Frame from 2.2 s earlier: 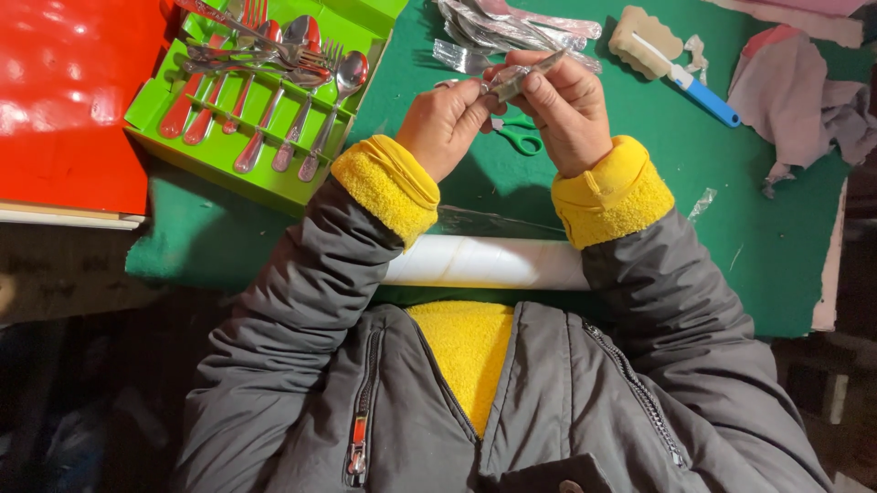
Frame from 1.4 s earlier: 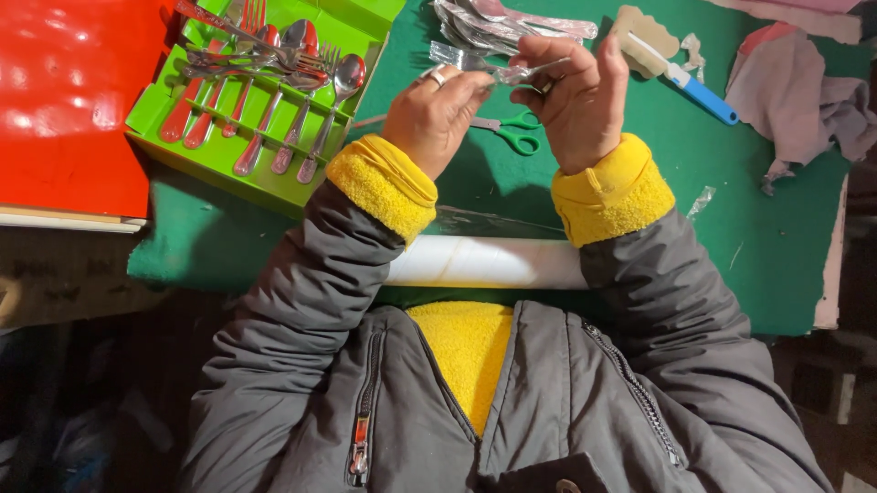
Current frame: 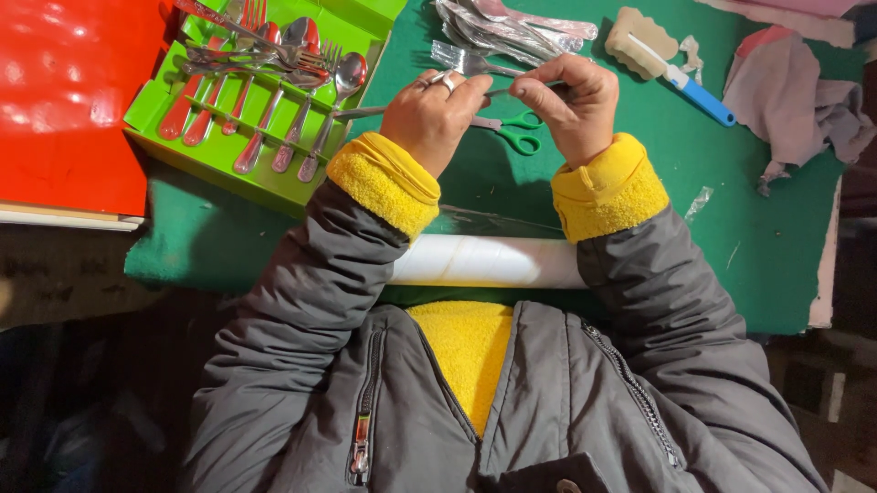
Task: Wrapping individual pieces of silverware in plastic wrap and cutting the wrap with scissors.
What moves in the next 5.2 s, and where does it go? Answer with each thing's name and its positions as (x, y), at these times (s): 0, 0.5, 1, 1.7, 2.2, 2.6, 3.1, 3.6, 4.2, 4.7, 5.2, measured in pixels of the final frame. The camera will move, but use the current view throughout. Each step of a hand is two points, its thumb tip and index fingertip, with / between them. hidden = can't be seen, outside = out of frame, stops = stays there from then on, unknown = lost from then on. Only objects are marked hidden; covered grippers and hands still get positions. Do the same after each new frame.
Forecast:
table knife in plastic film: (452, 99) (461, 101) (463, 100) (489, 88) (485, 79) (508, 88) (570, 59) (564, 56) (554, 51) (564, 65) (566, 74)
left hand: (471, 103)/(483, 77) (475, 101)/(487, 67) (479, 112)/(482, 76) (483, 100)/(489, 80) (481, 86)/(479, 79) (488, 99)/(487, 91) (490, 104)/(478, 103) (487, 101)/(473, 105) (484, 99)/(470, 104) (494, 111)/(465, 121) (498, 109)/(464, 120)
right hand: (517, 88)/(524, 86) (519, 80)/(542, 71) (502, 94)/(540, 46) (530, 76)/(549, 66) (515, 89)/(510, 74) (546, 64)/(509, 56) (644, 22)/(594, 31) (590, 36)/(553, 43) (607, 34)/(515, 23) (662, 26)/outside (687, 29)/(619, 23)

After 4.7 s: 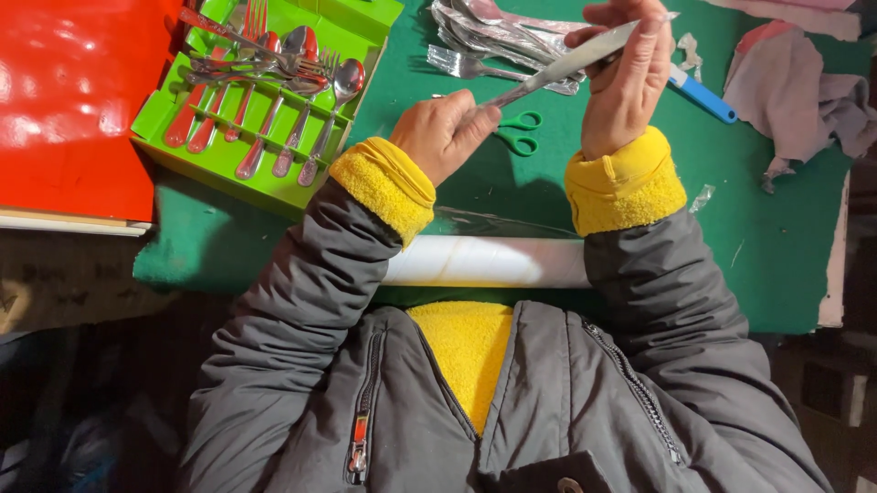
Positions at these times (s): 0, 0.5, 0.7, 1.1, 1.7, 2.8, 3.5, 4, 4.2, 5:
table knife in plastic film: (562, 67) (564, 77) (562, 75) (550, 63) (575, 49) (466, 58) (440, 57) (505, 54) (502, 60) hidden
left hand: (493, 113)/(465, 124) (497, 112)/(464, 123) (494, 109)/(470, 122) (489, 103)/(461, 117) (482, 93)/(475, 101) (480, 88)/(473, 89) (474, 86)/(478, 79) (476, 107)/(472, 100) (472, 102)/(470, 98) (422, 171)/(417, 157)
right hand: (658, 27)/(620, 1) (683, 30)/(616, 25) (672, 30)/(610, 19) (561, 51)/(532, 63) (595, 34)/(570, 46) (470, 144)/(470, 149) (478, 123)/(482, 95) (543, 73)/(531, 54) (540, 77)/(527, 60) (549, 273)/(541, 261)

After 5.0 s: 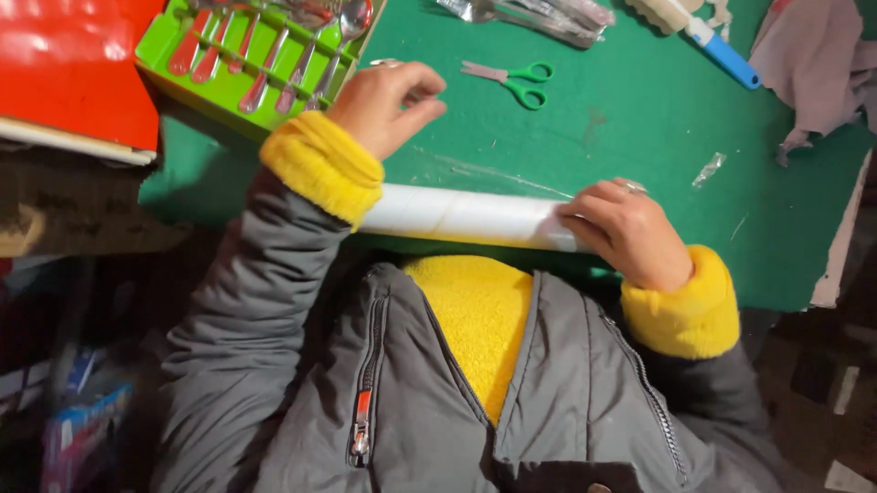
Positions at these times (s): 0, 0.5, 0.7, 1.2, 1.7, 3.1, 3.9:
roll of plastic wrap: (466, 218) (466, 218) (466, 218) (468, 249) (428, 271) (432, 271) (480, 207)
left hand: (439, 106)/(433, 88) (370, 187)/(364, 153) (365, 193)/(343, 162) (340, 202)/(291, 187) (336, 207)/(310, 175) (302, 220)/(278, 205) (310, 77)/(318, 67)
right hand: (571, 229)/(564, 216) (602, 228)/(599, 213) (605, 228)/(603, 220) (601, 247)/(596, 209) (606, 239)/(603, 197) (635, 249)/(662, 224) (630, 123)/(661, 118)

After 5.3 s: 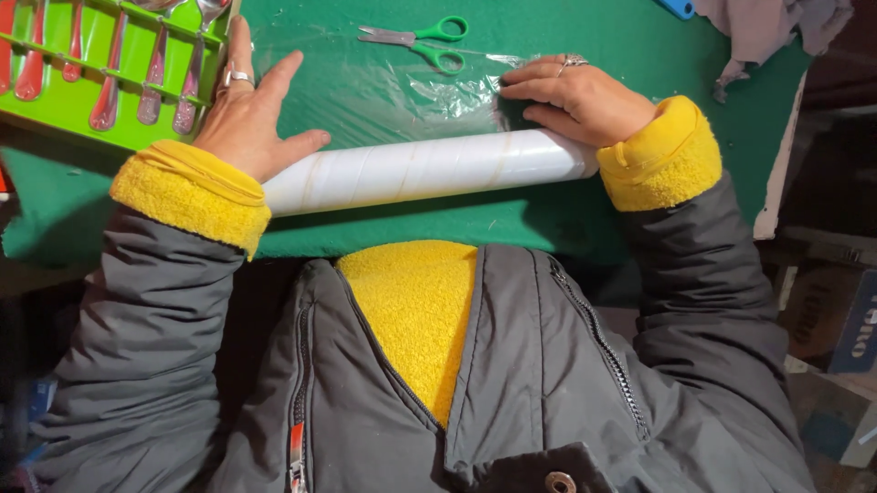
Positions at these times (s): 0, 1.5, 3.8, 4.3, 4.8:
roll of plastic wrap: (418, 171) (413, 176) (403, 206) stops
left hand: (321, 144)/(295, 54) (349, 218)/(327, 143) unknown
right hand: (530, 117)/(505, 93) (573, 192)/(570, 123) (440, 139)/(405, 124) (439, 138)/(403, 120) (445, 95)/(442, 41)

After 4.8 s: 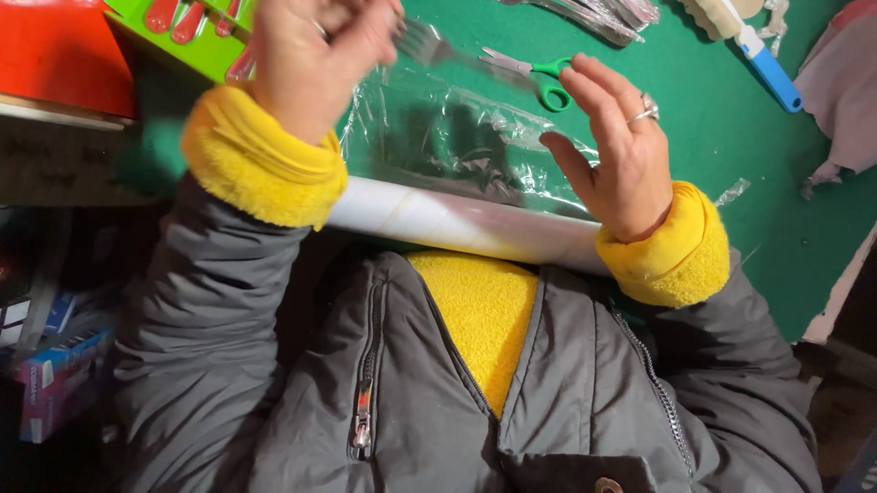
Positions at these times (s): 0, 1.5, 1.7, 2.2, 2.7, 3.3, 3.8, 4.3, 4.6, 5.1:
right hand: (548, 135)/(565, 89) (526, 155)/(516, 138) (524, 156)/(511, 137) (524, 169)/(508, 139) (525, 170)/(507, 139) (525, 169)/(507, 142) (527, 169)/(507, 142) (521, 153)/(522, 138) (523, 150)/(527, 140) (525, 159)/(532, 148)

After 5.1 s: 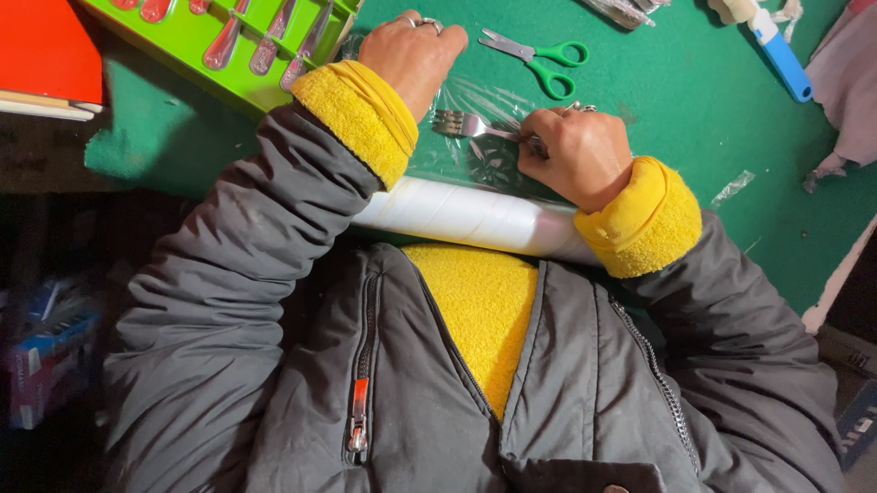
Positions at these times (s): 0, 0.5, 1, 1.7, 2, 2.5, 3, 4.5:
left hand: (440, 56)/(446, 45) (445, 66)/(443, 58) (441, 76)/(438, 69) (445, 100)/(442, 95) (440, 123)/(440, 115) (436, 137)/(436, 132) (449, 133)/(447, 115) (442, 146)/(437, 121)
right hand: (523, 149)/(530, 137) (518, 151)/(529, 148) (554, 115)/(557, 107) (560, 140)/(567, 132) (554, 165)/(558, 155) (545, 176)/(551, 165) (545, 156)/(553, 143) (537, 167)/(522, 149)

